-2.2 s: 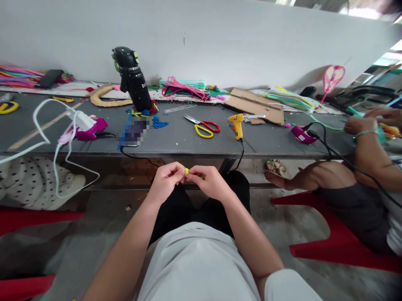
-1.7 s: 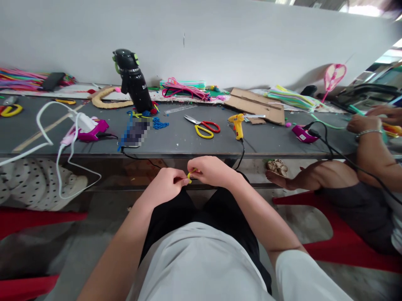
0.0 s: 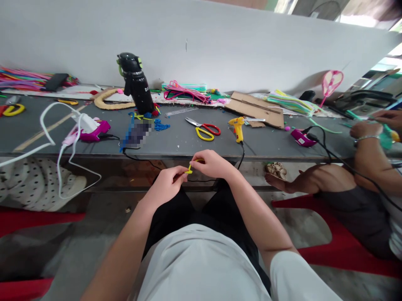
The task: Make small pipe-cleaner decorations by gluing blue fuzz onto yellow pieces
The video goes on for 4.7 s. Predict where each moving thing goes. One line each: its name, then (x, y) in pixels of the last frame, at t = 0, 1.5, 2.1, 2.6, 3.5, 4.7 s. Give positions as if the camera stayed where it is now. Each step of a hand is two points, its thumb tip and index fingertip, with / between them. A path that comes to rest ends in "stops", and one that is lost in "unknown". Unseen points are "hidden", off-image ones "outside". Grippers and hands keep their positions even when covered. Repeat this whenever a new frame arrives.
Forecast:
short yellow pipe cleaner: (190, 171) (185, 166) (186, 168) (190, 181) (191, 155) (201, 115)
left hand: (189, 175)/(191, 173) (180, 166)/(182, 170) (188, 169)/(184, 173) (190, 185)/(186, 191) (191, 160)/(188, 166) (203, 117)/(200, 121)
right hand: (192, 163)/(193, 167) (191, 173)/(192, 177) (191, 175)/(190, 178) (186, 170)/(195, 174) (188, 145)/(193, 149) (202, 111)/(205, 115)

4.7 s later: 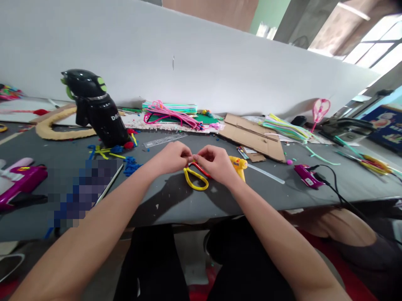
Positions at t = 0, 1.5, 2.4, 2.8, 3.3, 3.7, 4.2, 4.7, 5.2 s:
short yellow pipe cleaner: (192, 161) (201, 158) (196, 162) (199, 155) (199, 158) (201, 157) (200, 160) (201, 157) (202, 154)
left hand: (193, 161)/(189, 166) (199, 157)/(195, 165) (197, 161)/(193, 169) (199, 155)/(192, 163) (196, 158)/(195, 164) (200, 156)/(194, 165) (200, 157)/(190, 165) (203, 156)/(198, 168) (200, 151)/(198, 151)
right hand: (193, 157)/(197, 160) (202, 164)/(199, 169) (199, 164)/(198, 167) (201, 164)/(194, 162) (201, 156)/(202, 158) (197, 161)/(198, 158) (201, 165)/(199, 163) (203, 161)/(200, 155) (206, 159)/(201, 151)

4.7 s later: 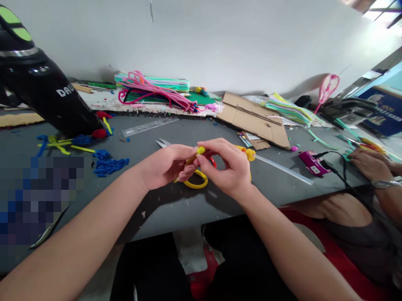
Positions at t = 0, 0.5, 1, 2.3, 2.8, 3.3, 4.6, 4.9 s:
short yellow pipe cleaner: (200, 150) (200, 147) (199, 146) (196, 153) (194, 156) (195, 155) (194, 152) (195, 151)
left hand: (202, 150)/(195, 166) (198, 142)/(194, 142) (201, 146)/(200, 145) (196, 156)/(195, 147) (186, 158)/(196, 152) (189, 154)/(192, 148) (197, 150)/(193, 158) (198, 151)/(195, 159)
right hand: (203, 157)/(197, 148) (205, 153)/(199, 142) (205, 153)/(198, 141) (196, 155)/(198, 160) (196, 156)/(197, 166) (201, 149)/(195, 164) (198, 158)/(193, 156) (199, 157)/(194, 156)

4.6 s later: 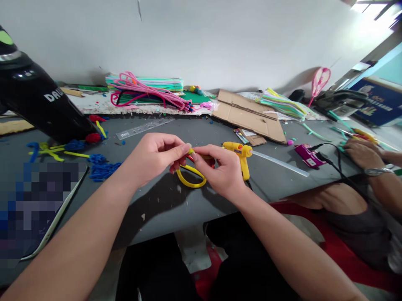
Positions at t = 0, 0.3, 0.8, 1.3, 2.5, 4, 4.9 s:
left hand: (193, 149)/(190, 158) (194, 150)/(192, 158) (194, 149)/(192, 153) (193, 148)/(192, 152) (195, 150)/(195, 151) (194, 149)/(196, 153) (194, 144)/(194, 150)
right hand: (195, 157)/(189, 155) (195, 156)/(191, 156) (196, 154)/(191, 151) (195, 153)/(192, 150) (197, 149)/(195, 152) (201, 146)/(197, 155) (197, 154)/(193, 150)

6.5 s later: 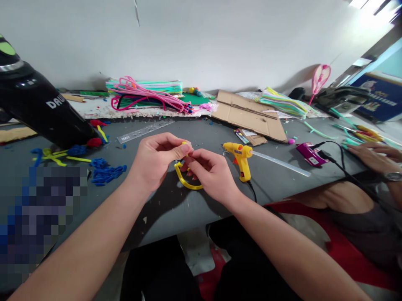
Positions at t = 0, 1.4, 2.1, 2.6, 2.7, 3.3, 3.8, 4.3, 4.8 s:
short yellow pipe cleaner: (185, 144) (174, 140) (178, 150) (147, 204) (138, 213) (123, 199) (132, 192) (137, 191) (137, 194)
yellow hot glue gun: (240, 155) (240, 155) (240, 155) (240, 155) (240, 155) (240, 155) (235, 149) (188, 190) (180, 199)
left hand: (191, 149)/(185, 147) (180, 133)/(179, 132) (183, 155)/(182, 159) (151, 211)/(155, 213) (144, 224)/(151, 220) (122, 211)/(131, 209) (129, 203)/(136, 202) (134, 203)/(138, 200) (134, 204)/(140, 203)
right hand: (185, 159)/(183, 163) (171, 162)/(174, 170) (193, 157)/(190, 150) (143, 198)/(149, 201) (132, 211)/(140, 212) (211, 208)/(234, 215) (224, 158)/(226, 159) (181, 197)/(184, 198) (181, 202)/(185, 207)

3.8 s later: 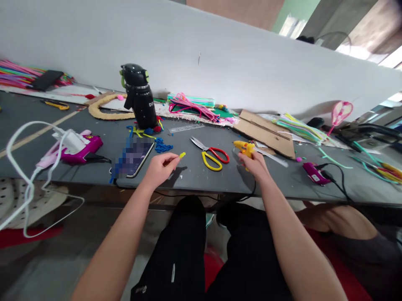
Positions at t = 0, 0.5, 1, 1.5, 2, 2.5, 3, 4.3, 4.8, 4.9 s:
yellow hot glue gun: (246, 149) (213, 162) (208, 164) (207, 164) (206, 164) (218, 155) (241, 149) (221, 148) stops
left hand: (181, 160)/(181, 163) (182, 161)/(181, 163) (182, 162)/(182, 165) (181, 162)/(182, 164) (180, 160)/(181, 165) (175, 157)/(177, 163) (176, 157)/(177, 163) (178, 164)/(179, 172) stops
right hand: (237, 154)/(238, 157) (206, 169)/(206, 171) (205, 172)/(206, 175) (204, 172)/(207, 175) (204, 172)/(206, 175) (214, 160)/(214, 158) (234, 153)/(239, 155) (174, 146)/(174, 147) (171, 147)/(170, 146) (172, 146)/(169, 146)

